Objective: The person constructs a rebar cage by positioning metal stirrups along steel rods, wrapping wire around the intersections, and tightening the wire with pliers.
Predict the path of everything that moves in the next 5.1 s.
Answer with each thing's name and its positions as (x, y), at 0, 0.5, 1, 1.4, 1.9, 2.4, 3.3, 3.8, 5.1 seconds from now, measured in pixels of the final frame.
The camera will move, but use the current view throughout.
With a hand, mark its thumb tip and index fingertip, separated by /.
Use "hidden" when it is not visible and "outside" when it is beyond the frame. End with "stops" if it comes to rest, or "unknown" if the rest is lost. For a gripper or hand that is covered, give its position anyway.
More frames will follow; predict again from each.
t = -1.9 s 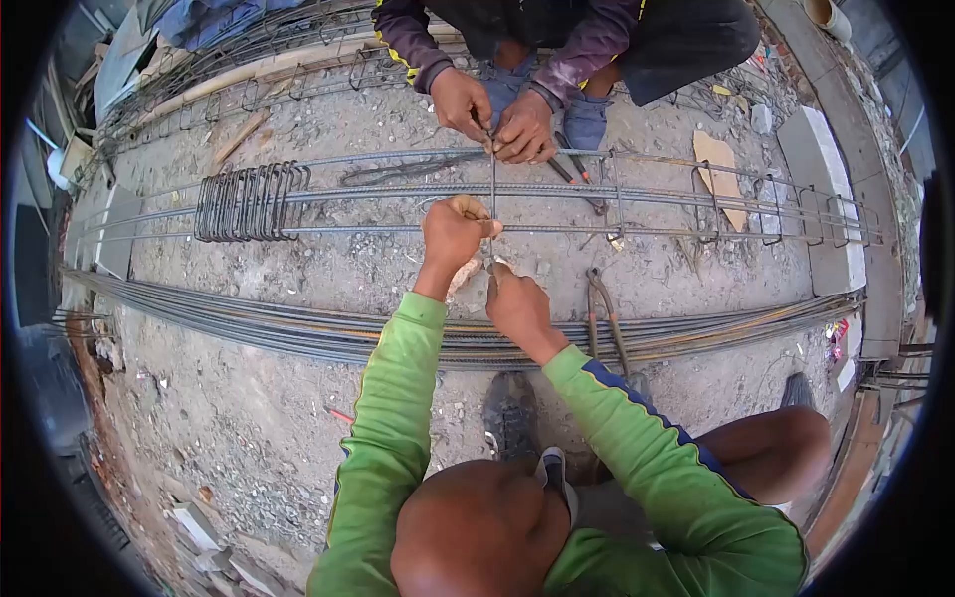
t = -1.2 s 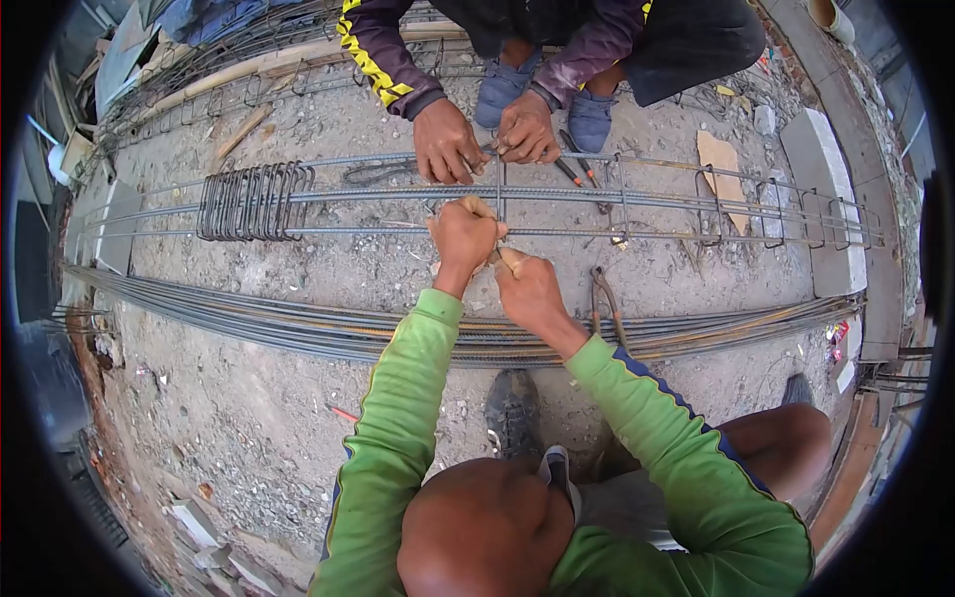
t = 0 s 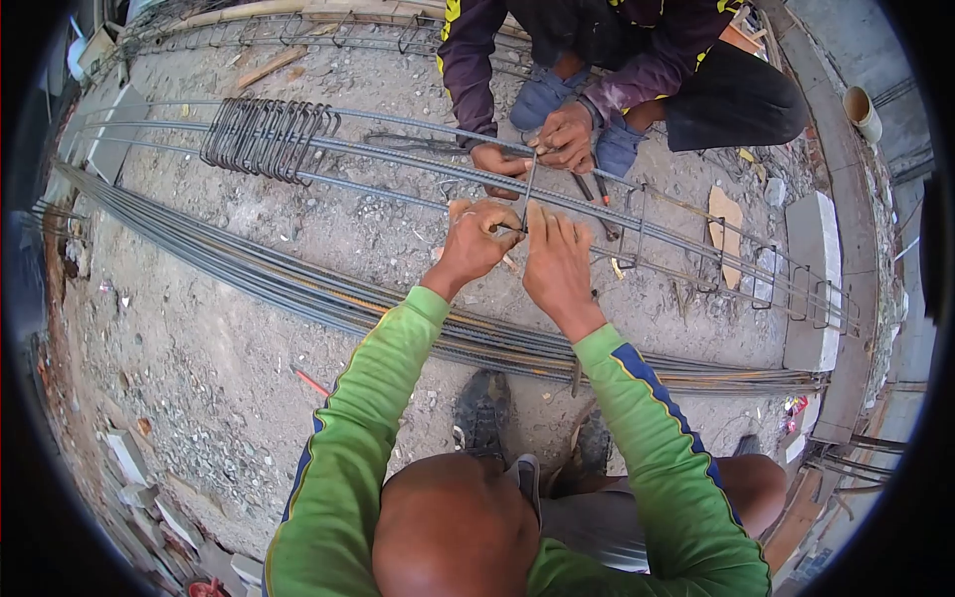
thin tie wire: (522, 231) (521, 239) (522, 240) (520, 240) (523, 243) (520, 238) (524, 243) (514, 229) (515, 250)
left hand: (519, 234)/(517, 226) (518, 237)/(513, 232) (521, 239)/(514, 232) (520, 237)/(515, 230) (520, 240)/(515, 232) (519, 242)/(512, 236) (512, 240)/(513, 229) (509, 236)/(520, 219) (511, 245)/(524, 204)
right hand: (533, 241)/(536, 208) (529, 269)/(531, 240) (534, 288)/(530, 249) (524, 282)/(520, 247) (524, 261)/(533, 245) (525, 247)/(522, 216) (533, 259)/(538, 270) (524, 231)/(530, 226) (516, 258)/(514, 261)

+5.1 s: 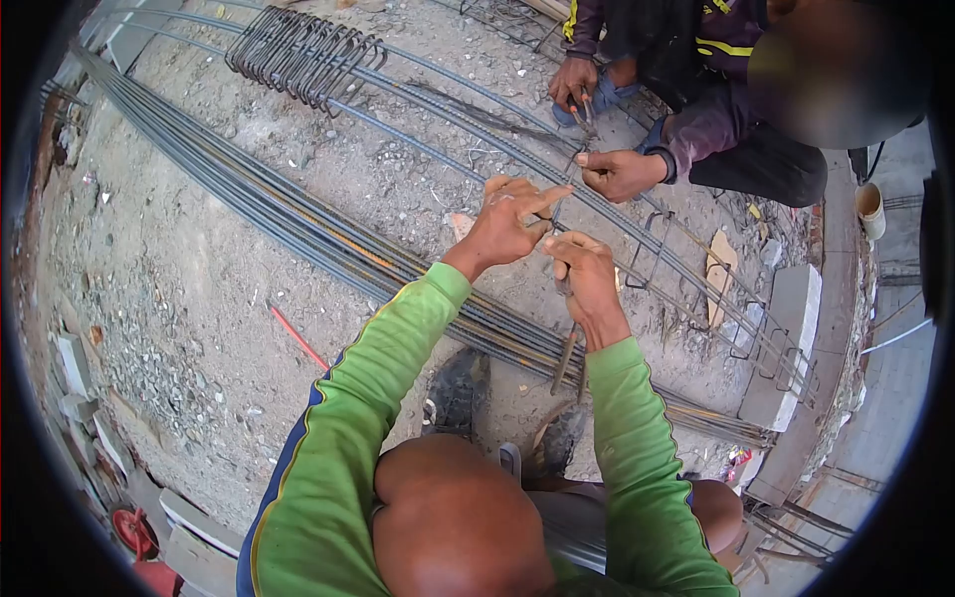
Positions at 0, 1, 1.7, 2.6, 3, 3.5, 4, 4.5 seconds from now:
rusty long-handled pliers: (571, 351) (582, 344) (612, 255) (598, 247) (573, 275) (586, 249) (551, 284) (543, 280)
thin tie wire: (549, 236) (568, 255) (568, 255) (558, 227) (543, 227) (541, 225) (552, 224) (560, 258)
left hand: (545, 230)/(571, 194) (549, 230)/(543, 207) (543, 224)/(537, 217) (547, 230)/(535, 219) (541, 230)/(534, 219) (545, 231)/(536, 217) (533, 226)/(537, 220) (565, 193)/(536, 199)
right hand: (548, 244)/(545, 246) (585, 358)/(564, 351) (650, 297)/(630, 247) (636, 265)/(646, 252) (584, 295)/(589, 311) (651, 283)/(649, 243) (546, 336)/(541, 332) (527, 315)/(535, 304)

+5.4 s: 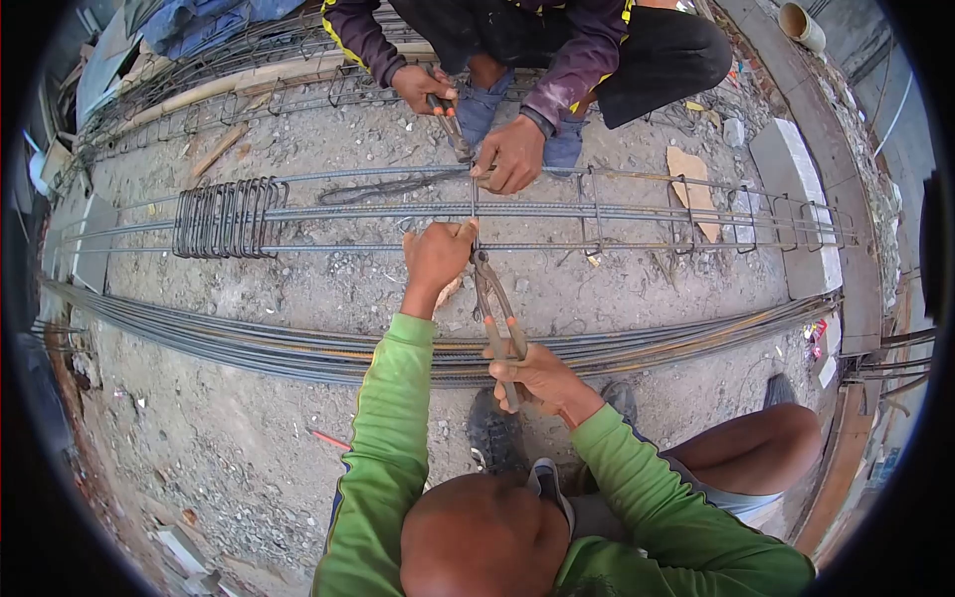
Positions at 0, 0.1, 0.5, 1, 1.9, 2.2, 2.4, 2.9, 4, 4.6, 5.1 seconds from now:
rusty long-handled pliers: (497, 313) (503, 309) (520, 292) (514, 291) (522, 305) (510, 318) (514, 319) (516, 309) (486, 337) (518, 335) (496, 332)
thin tie wire: (479, 257) (480, 258) (489, 285) (488, 287) (481, 266) (497, 279) (482, 265) (489, 288) (474, 282) (462, 338) (496, 333)
left hand: (473, 222)/(460, 251) (474, 222)/(460, 251) (472, 225)/(460, 255) (474, 227)/(461, 259) (475, 228)/(463, 256) (477, 229)/(465, 253) (475, 226)/(462, 251) (474, 230)/(462, 252) (464, 282)/(474, 277) (448, 321)/(454, 319) (479, 327)/(487, 330)
right hand: (493, 373)/(484, 351) (497, 363)/(516, 332) (548, 334)/(538, 304) (538, 329)/(541, 302) (521, 352)/(549, 321) (507, 360)/(515, 348) (525, 344)/(485, 363) (494, 360)/(510, 350) (528, 342)/(481, 351) (514, 357)/(520, 329) (502, 346)/(509, 337)

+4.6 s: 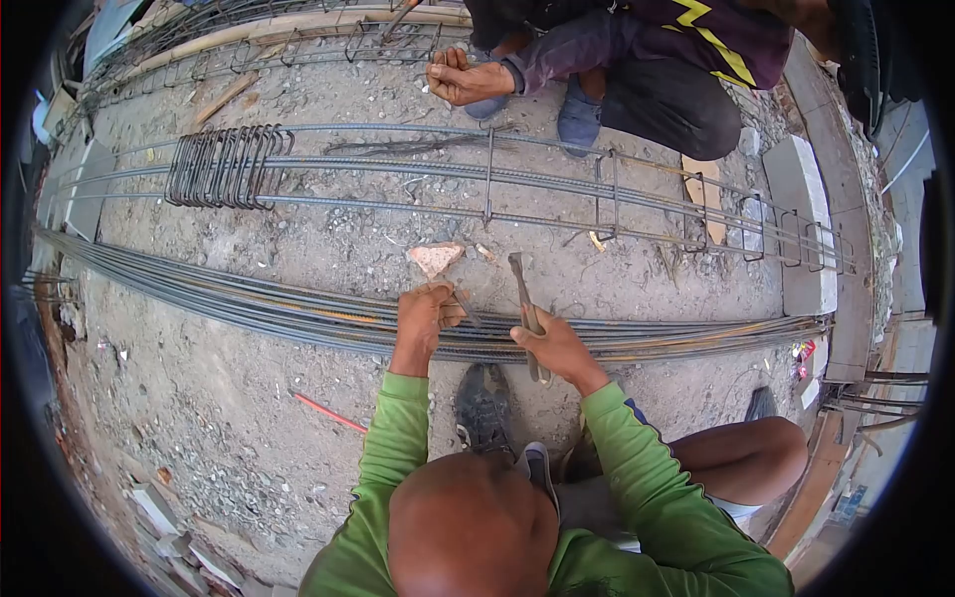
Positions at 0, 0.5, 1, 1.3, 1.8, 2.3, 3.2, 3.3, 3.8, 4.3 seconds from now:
rusty long-handled pliers: (527, 310) (507, 308) stops
thin tie wire: (460, 309) (497, 307) (485, 309) (495, 309) (498, 312) (480, 290) (484, 314) (486, 306) stops
left hand: (449, 290)/(455, 289) (482, 299)/(489, 303) (467, 288)/(471, 294) (479, 294)/(486, 299) (473, 289)/(480, 301) (441, 278)/(445, 283) (425, 282)/(430, 287) (421, 285)/(427, 288) (423, 279)/(428, 283) (424, 276)/(431, 281)
right hand: (514, 334)/(521, 306) (504, 321)/(512, 312) (504, 326)/(512, 320) (511, 311)/(512, 307) (530, 315)/(528, 324) (516, 321)/(519, 317) (512, 328)/(515, 332) (521, 317)/(523, 323) (534, 307)/(537, 308) (535, 302)/(540, 295)

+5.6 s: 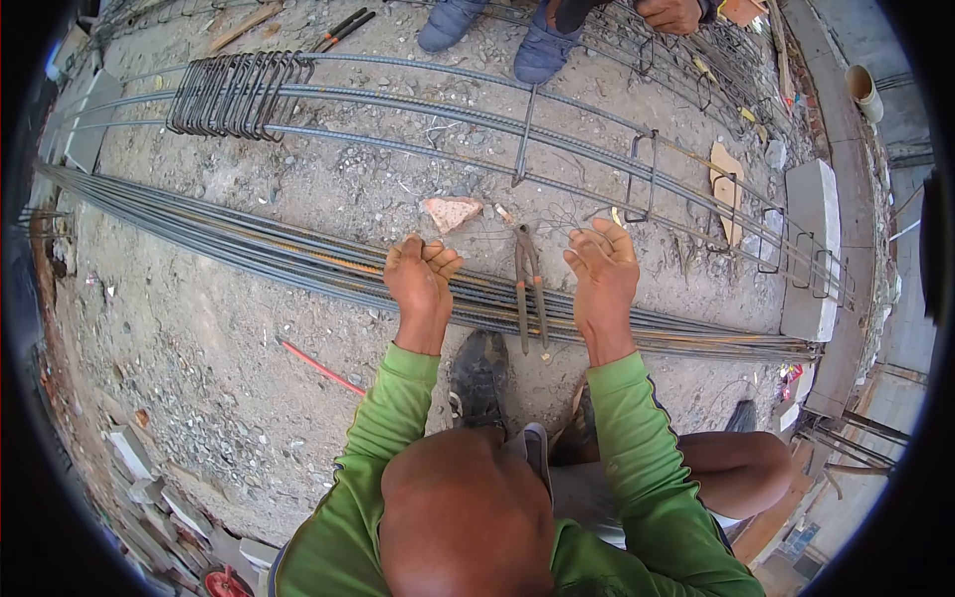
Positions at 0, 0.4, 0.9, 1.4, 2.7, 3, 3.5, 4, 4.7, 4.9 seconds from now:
thin tie wire: (522, 233) (470, 243) (422, 238) (419, 240) (444, 224) (461, 243) (480, 247) (478, 292) (596, 210) (556, 204)
left hand: (412, 237)/(417, 238) (386, 216)/(390, 218) (322, 211)/(328, 214) (325, 209)/(332, 210) (380, 180)/(402, 179) (424, 211)/(440, 226) (443, 248)/(447, 239) (441, 263)/(426, 277) (463, 168)/(482, 231) (512, 290)/(496, 306)
right hand: (582, 236)/(592, 221) (561, 269)/(557, 248) (554, 290)/(537, 261) (529, 272)/(510, 243) (460, 278)/(464, 245) (519, 287)/(498, 253) (538, 272)/(528, 255) (547, 323)/(525, 302) (675, 324)/(668, 254) (690, 303)/(683, 246)

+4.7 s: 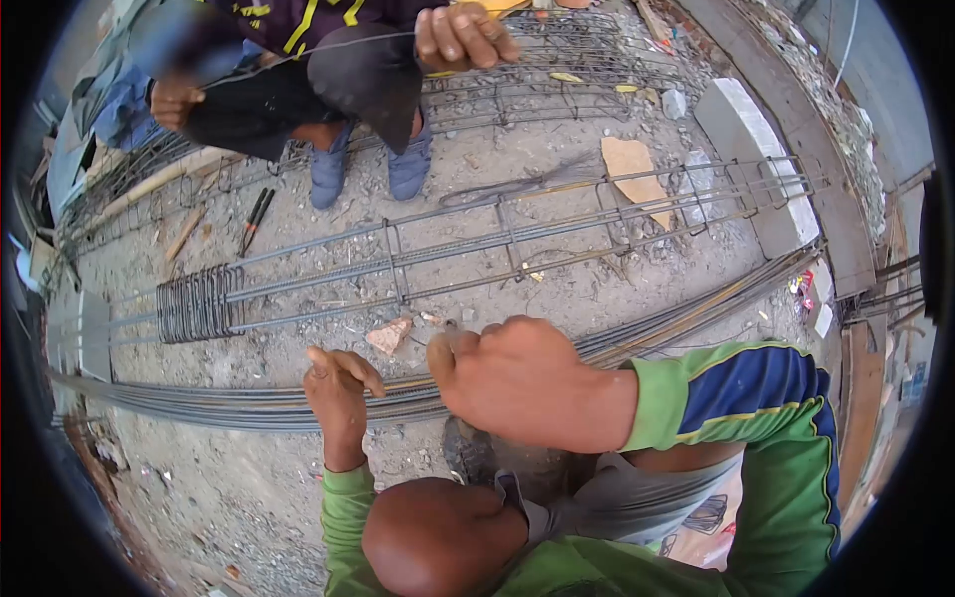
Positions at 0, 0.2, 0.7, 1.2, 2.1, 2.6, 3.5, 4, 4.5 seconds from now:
thin tie wire: (391, 340) (380, 340) hidden hidden (140, 363) (56, 354) (188, 373) (197, 404) (203, 409)
rectangular steel stirrup: hidden hidden hidden hidden (218, 310) (218, 309) (223, 310) (226, 306) (280, 292)
left hand: (312, 348)/(348, 374) (411, 393)/(414, 405) (371, 441)/(363, 447) (364, 369)/(351, 368) (218, 340)/(217, 273) (221, 345)/(218, 276) (222, 338)/(226, 275) (226, 334)/(231, 271) (286, 329)/(284, 251)
right hand: (474, 397)/(442, 352) (447, 389)/(429, 351) (368, 418)/(310, 364) (332, 278)/(309, 240) (136, 398)/(150, 370) (70, 403)/(74, 363) (202, 450)/(207, 409) (213, 483)/(221, 445) (227, 496)/(227, 458)

